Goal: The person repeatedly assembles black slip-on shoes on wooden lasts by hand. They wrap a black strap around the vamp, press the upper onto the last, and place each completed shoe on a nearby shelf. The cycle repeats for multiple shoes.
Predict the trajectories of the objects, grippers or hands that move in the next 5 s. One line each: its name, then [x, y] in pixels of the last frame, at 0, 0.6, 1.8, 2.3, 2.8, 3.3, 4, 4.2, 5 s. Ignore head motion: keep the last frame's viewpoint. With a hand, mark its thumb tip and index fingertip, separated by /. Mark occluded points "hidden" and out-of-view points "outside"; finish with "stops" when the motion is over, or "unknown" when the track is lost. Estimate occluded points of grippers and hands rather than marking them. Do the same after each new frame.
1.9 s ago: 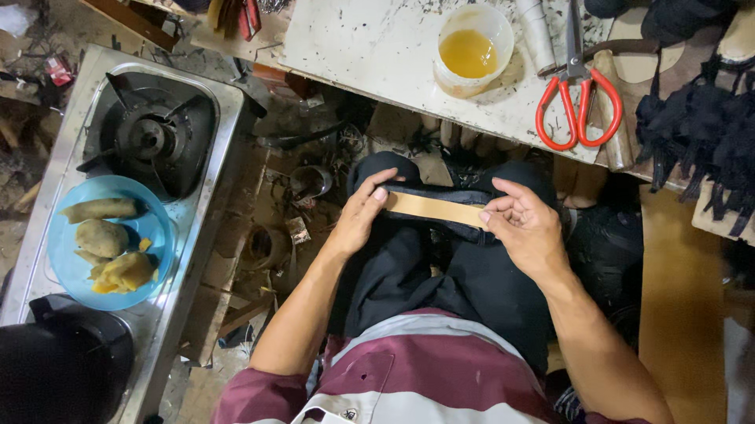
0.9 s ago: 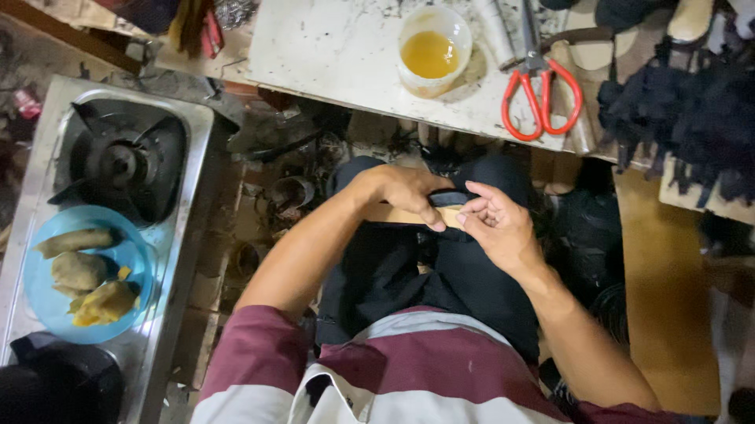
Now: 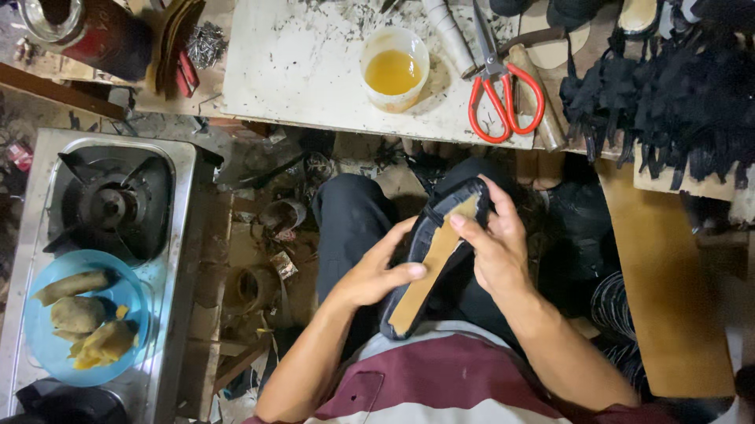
black shoe on wooden last: [434, 257] [380, 270] [398, 263] [389, 255] [367, 257] [369, 243] [378, 224] [356, 207] [353, 240]
tan sole strip: [433, 266] [382, 273] [406, 270] [392, 262] [367, 265] [369, 251] [377, 227] [362, 213] [361, 232]
left hand: [424, 269]/[425, 219] [346, 262]/[366, 227] [378, 255]/[380, 217] [354, 240]/[374, 208] [328, 250]/[349, 223] [328, 234]/[358, 205] [335, 212]/[357, 188] [317, 220]/[315, 182] [291, 265]/[339, 209]
right hand: [453, 221]/[476, 175] [371, 111]/[387, 66] [402, 230]/[386, 214] [410, 239]/[403, 222] [376, 113]/[387, 61] [416, 161]/[395, 160] [394, 303]/[376, 278] [398, 300]/[399, 233] [393, 96]/[408, 71]

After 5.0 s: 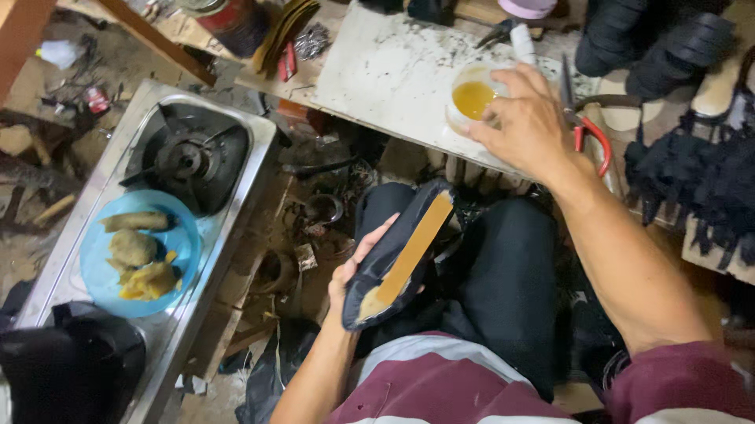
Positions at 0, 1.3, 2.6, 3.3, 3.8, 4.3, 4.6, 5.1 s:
black shoe on wooden last: [399, 253] [418, 224] outside outside outside outside hidden hidden
tan sole strip: [414, 247] [437, 210] hidden hidden hidden hidden hidden hidden
black shoe on wooden last: hidden hidden outside outside outside outside [540, 244] [537, 324]
left hand: [347, 261]/[395, 221] [393, 237]/[402, 194] [406, 244]/[421, 225] [401, 236]/[418, 219] [402, 237]/[421, 219] [425, 257]/[433, 229] [488, 300]/[478, 223] [533, 366]/[492, 279]
right hand: [468, 132]/[487, 114] [415, 285]/[407, 259] outside outside outside outside [523, 326]/[574, 267] [692, 242]/[714, 215]

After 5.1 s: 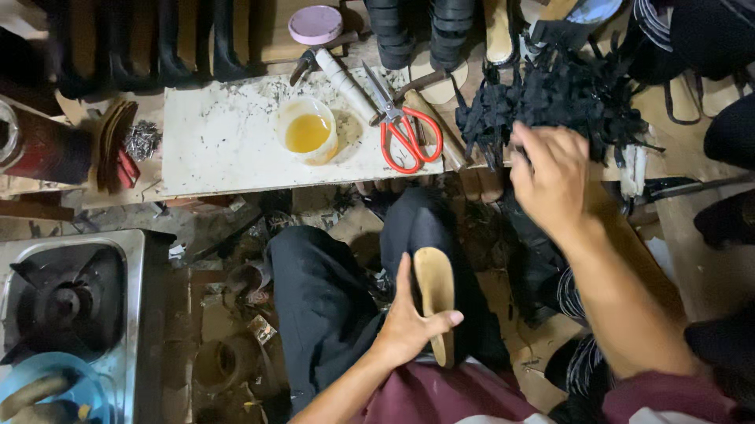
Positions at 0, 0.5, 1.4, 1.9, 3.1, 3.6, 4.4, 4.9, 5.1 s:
black shoe on wooden last: [432, 283] [442, 278] [414, 269] stops
black ruffled strap: hidden hidden [421, 233] [434, 242] [428, 246] [412, 251] [413, 259] stops
left hand: [455, 318]/[400, 259] [456, 320]/[417, 259] [390, 229]/[403, 242] [409, 241]/[413, 255] [404, 245]/[403, 255] [382, 250]/[384, 256] [382, 262]/[385, 263] stops
right hand: [514, 154]/[513, 126] [506, 98]/[506, 74] [456, 224]/[455, 198] [471, 232]/[472, 215] [464, 243]/[467, 229] [458, 248]/[460, 233] [459, 254]/[464, 232] stops

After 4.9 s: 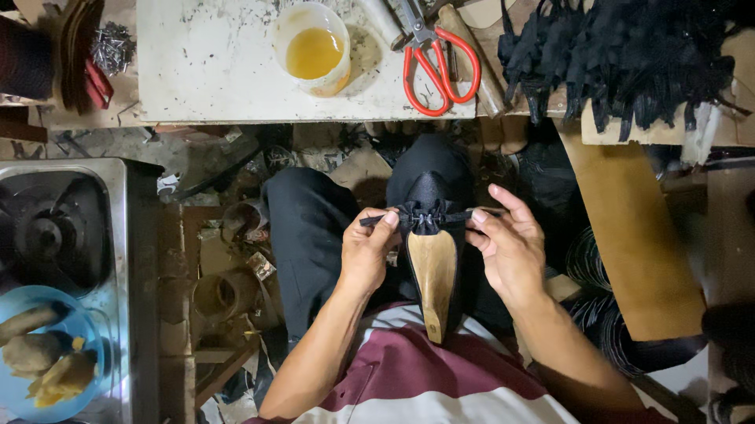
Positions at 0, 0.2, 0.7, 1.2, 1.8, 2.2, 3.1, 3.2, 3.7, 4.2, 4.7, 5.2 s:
black shoe on wooden last: [431, 257] [431, 257] [443, 266] [462, 293] [487, 276] [490, 275] [461, 308] [422, 311] [282, 261] [208, 272] [179, 256] [227, 268]
black ruffled strap: [425, 218] [425, 218] [417, 232] [406, 284] [462, 243] [493, 243] [484, 293] [473, 271] [333, 201] [326, 194] [320, 188] [337, 189]
left hand: [391, 217]/[393, 218] [393, 216]/[394, 219] [384, 220]/[384, 228] [397, 251]/[398, 250] [428, 230]/[426, 232] [452, 231]/[457, 233] [429, 274]/[473, 244] [412, 274]/[471, 258] [332, 247]/[336, 207] [344, 243]/[320, 197] [339, 239]/[322, 196] [341, 243]/[347, 202]
right hand: [483, 218]/[491, 190] [482, 216]/[488, 191] [473, 229]/[475, 203] [452, 293]/[460, 229] [492, 233]/[502, 178] [514, 210]/[509, 178] [554, 245]/[524, 189] [512, 206]/[480, 149] [300, 91]/[308, 38] [301, 93]/[316, 47] [339, 198]/[318, 174] [364, 216]/[342, 197]

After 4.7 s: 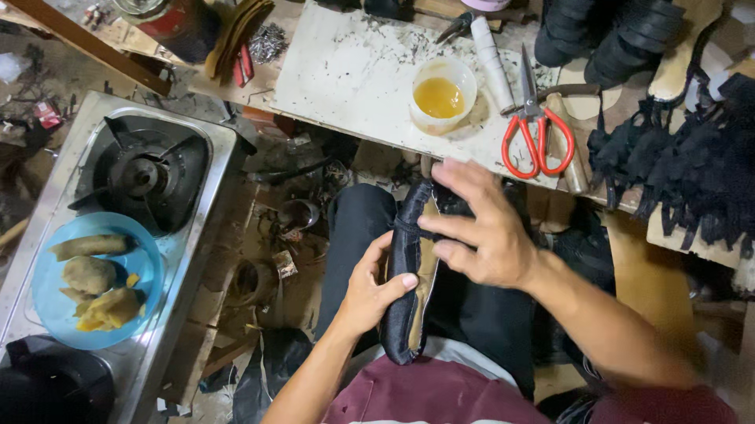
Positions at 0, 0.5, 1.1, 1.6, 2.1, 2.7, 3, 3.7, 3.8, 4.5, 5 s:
black shoe on wooden last: [412, 271] [419, 285] [439, 255] [432, 250] [433, 250] [431, 253] [435, 241] [430, 240] [430, 240] [437, 242] [451, 268]
black ruffled strap: [408, 227] [422, 233] [476, 246] [474, 242] [474, 243] [470, 231] [468, 226] [469, 225] [469, 226] [468, 226] [462, 244]
tan sole strip: hidden hidden hidden [227, 27] [206, 10] [440, 263] [467, 251] [439, 250] [439, 250] [440, 252] [445, 286]
left hand: [415, 278]/[404, 234] [416, 282]/[423, 246] [432, 268]/[448, 224] [220, 49]/[205, 36] [193, 32]/[197, 34] [377, 282]/[384, 262] [380, 256]/[382, 232] [383, 249]/[386, 227] [387, 251]/[386, 227] [425, 260]/[418, 220] [450, 292]/[452, 241]
right hand: [441, 244]/[429, 219] [453, 266]/[442, 244] [512, 259]/[512, 241] [505, 268]/[505, 251] [502, 266]/[502, 251] [482, 255]/[495, 219] [506, 248]/[519, 220] [473, 250]/[483, 227] [473, 251]/[482, 227] [470, 250]/[479, 225] [467, 277]/[543, 219]

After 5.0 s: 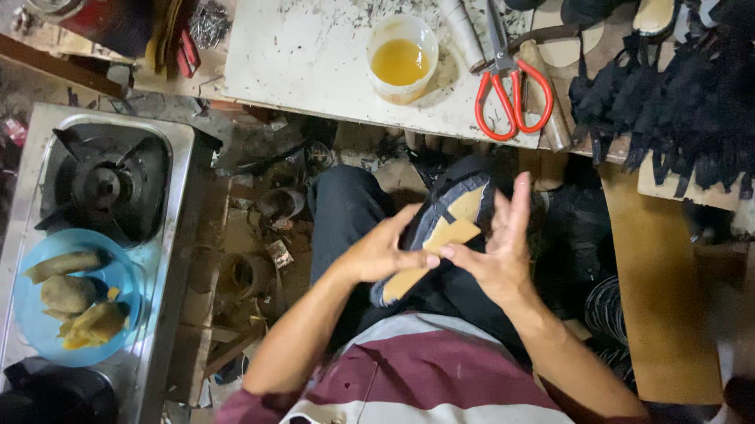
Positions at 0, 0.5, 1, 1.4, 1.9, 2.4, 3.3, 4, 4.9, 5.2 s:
black shoe on wooden last: [434, 239] [416, 257] [354, 247] [355, 254] [371, 245] [377, 240] [391, 243] [347, 208] [346, 234] [340, 218]
black ruffled strap: [444, 212] [408, 228] [332, 197] [332, 204] [356, 193] [364, 184] [386, 187] [309, 171] [321, 271] [326, 250]
tan sole strip: [429, 258] [414, 267] [356, 247] [359, 257] [377, 253] [383, 245] [401, 245] [358, 207] [352, 222] [349, 207]
left hand: [435, 264]/[435, 210] [419, 277]/[415, 230] [335, 236]/[357, 211] [331, 245]/[349, 214] [347, 237]/[367, 199] [352, 229]/[378, 197] [375, 229]/[391, 198] [323, 208]/[330, 178] [303, 238]/[330, 210] [306, 224]/[322, 199]
right hand: [451, 246]/[527, 176] [444, 216]/[463, 170] [416, 138]/[423, 105] [385, 104]/[403, 63] [401, 208]/[376, 185] [408, 238]/[389, 209] [410, 231]/[398, 206] [393, 306]/[396, 228] [379, 97]/[397, 49] [391, 91]/[411, 89]

